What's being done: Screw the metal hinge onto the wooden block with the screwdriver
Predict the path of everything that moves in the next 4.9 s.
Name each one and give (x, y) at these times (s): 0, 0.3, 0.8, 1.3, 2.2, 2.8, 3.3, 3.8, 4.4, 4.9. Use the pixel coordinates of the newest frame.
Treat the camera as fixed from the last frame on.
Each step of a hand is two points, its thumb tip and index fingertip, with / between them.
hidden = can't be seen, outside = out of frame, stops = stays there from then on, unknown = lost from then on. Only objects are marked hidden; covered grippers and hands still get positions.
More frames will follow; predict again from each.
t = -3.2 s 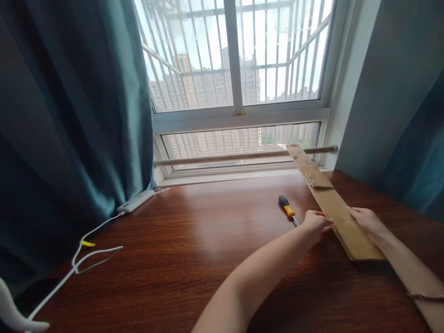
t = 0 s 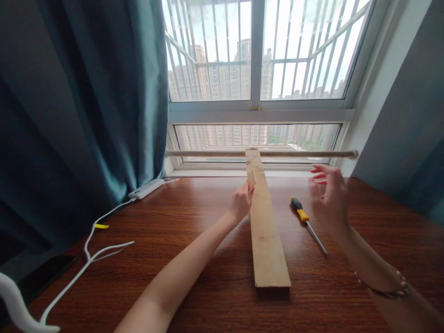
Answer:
small wooden block: (255, 179) (239, 182) (236, 190) stops
black and yellow screwdriver: (305, 219) (303, 217) (303, 206) (275, 164) (266, 171) (264, 171) (262, 169) (264, 172) (268, 172) (263, 174)
left hand: (255, 189)/(254, 192) (242, 188)/(247, 192) (241, 190)/(240, 190) stops

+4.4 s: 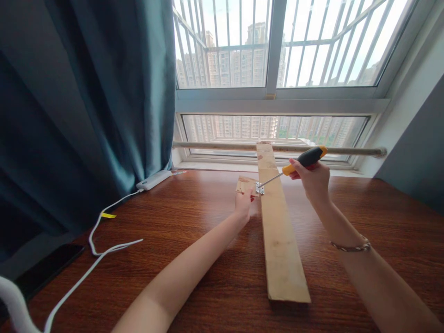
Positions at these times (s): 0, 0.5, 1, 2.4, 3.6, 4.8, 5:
black and yellow screwdriver: (289, 169) (284, 172) (281, 173) (288, 170) hidden (281, 172) (280, 173)
right hand: (290, 160)/(295, 164) (283, 164)/(289, 165) (279, 172)/(290, 161) (289, 161)/(295, 165) unknown

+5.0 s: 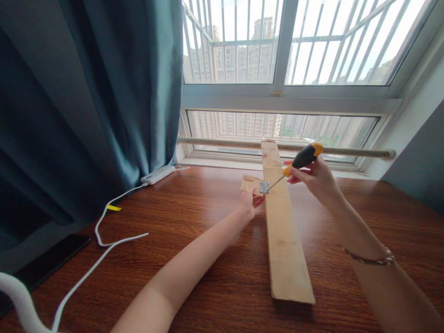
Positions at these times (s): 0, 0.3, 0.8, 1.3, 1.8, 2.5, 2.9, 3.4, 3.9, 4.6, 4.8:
black and yellow screwdriver: (289, 171) (288, 175) (321, 172) (318, 205) stops
right hand: (287, 169)/(294, 163) (283, 172)/(295, 170) (318, 157)/(321, 162) (305, 191)/(313, 190) (303, 196)/(311, 195) (267, 183)/(267, 183) (269, 181)/(268, 184) (270, 181)/(268, 183) (269, 179)/(267, 181) (267, 180)/(268, 181) (279, 171)/(280, 171)

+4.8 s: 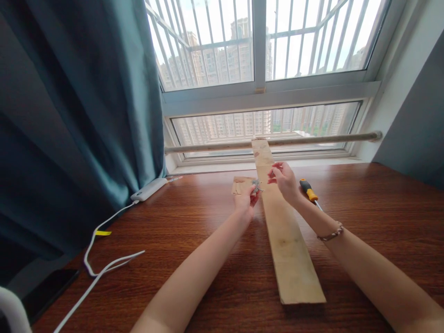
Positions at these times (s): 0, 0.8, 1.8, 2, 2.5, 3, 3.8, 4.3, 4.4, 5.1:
small wooden block: (243, 186) (245, 187) (247, 183) (246, 184) (244, 196) (249, 199) (248, 199) (248, 198) stops
metal hinge: (255, 185) (257, 183) (261, 185) (260, 188) (260, 199) (268, 202) (266, 203) (265, 202) (264, 202) (262, 200)
black and yellow screwdriver: (314, 198) (314, 198) (314, 198) (314, 198) (316, 188) (312, 177) (309, 182) stops
bunch of small screws: (272, 175) hidden (305, 169) hidden hidden hidden hidden hidden hidden hidden
left hand: (256, 186)/(251, 185) (259, 185)/(256, 184) (259, 184)/(255, 184) (255, 184)/(252, 184) (254, 198)/(253, 195) (262, 201)/(259, 197) (261, 203)/(258, 199) (259, 202)/(258, 199) (260, 201)/(257, 198) (256, 201)/(253, 196)
right hand: (272, 168)/(272, 168) (259, 183)/(259, 186) (299, 164)/(304, 164) (309, 174)/(317, 177) (309, 178)/(317, 184) (306, 172)/(309, 180) (303, 177)/(310, 186) (303, 178)/(310, 186) (301, 178)/(310, 184) (306, 178)/(306, 182)

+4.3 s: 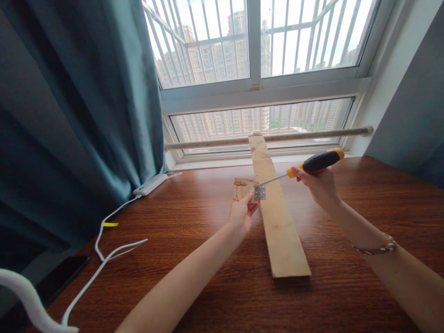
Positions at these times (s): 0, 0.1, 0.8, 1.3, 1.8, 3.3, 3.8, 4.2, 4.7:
small wooden block: (243, 189) (243, 189) (241, 189) (239, 189) (238, 188) (240, 188) (239, 187) (243, 190) (252, 193)
metal hinge: (259, 192) (259, 192) (257, 191) (255, 189) (253, 187) (254, 189) (253, 188) (258, 191) (266, 200)
black and yellow screwdriver: (295, 172) (294, 172) (292, 170) (288, 177) (286, 180) (299, 176) (307, 200) stops
left hand: (254, 192)/(253, 189) (255, 191)/(253, 189) (251, 191)/(249, 187) (250, 189)/(247, 185) (250, 189)/(249, 187) (250, 189)/(252, 187) (249, 188)/(250, 186) (253, 191)/(256, 188) (264, 196)/(266, 193)
right hand: (292, 169)/(299, 176) (291, 169)/(299, 174) (294, 168)/(295, 172) (290, 172)/(294, 178) (285, 177)/(285, 171) (299, 163)/(306, 176) (300, 193)/(306, 193) (287, 180)/(292, 179) (267, 190)/(268, 194)

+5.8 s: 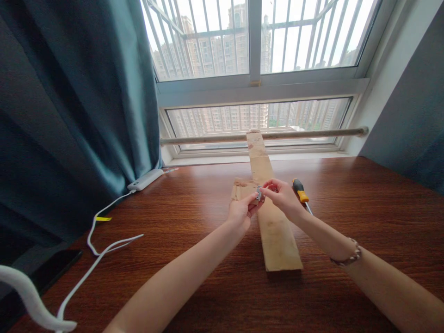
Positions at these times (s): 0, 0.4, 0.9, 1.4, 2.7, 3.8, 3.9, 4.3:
small wooden block: (243, 191) (243, 188) (245, 184) (240, 186) (189, 193) (195, 194) stops
metal hinge: (259, 195) (259, 188) (262, 188) (258, 190) (197, 194) (203, 194) stops
bunch of small screws: hidden hidden (269, 200) (283, 191) hidden hidden (207, 195) (210, 194)
left hand: (258, 194)/(257, 192) (257, 192)/(256, 191) (262, 190)/(261, 191) (254, 189)/(252, 189) (196, 194)/(188, 191) (201, 197)/(199, 192) stops
right hand: (260, 187)/(263, 191) (257, 196)/(259, 200) (261, 199)/(259, 198) (279, 181)/(281, 187) unknown

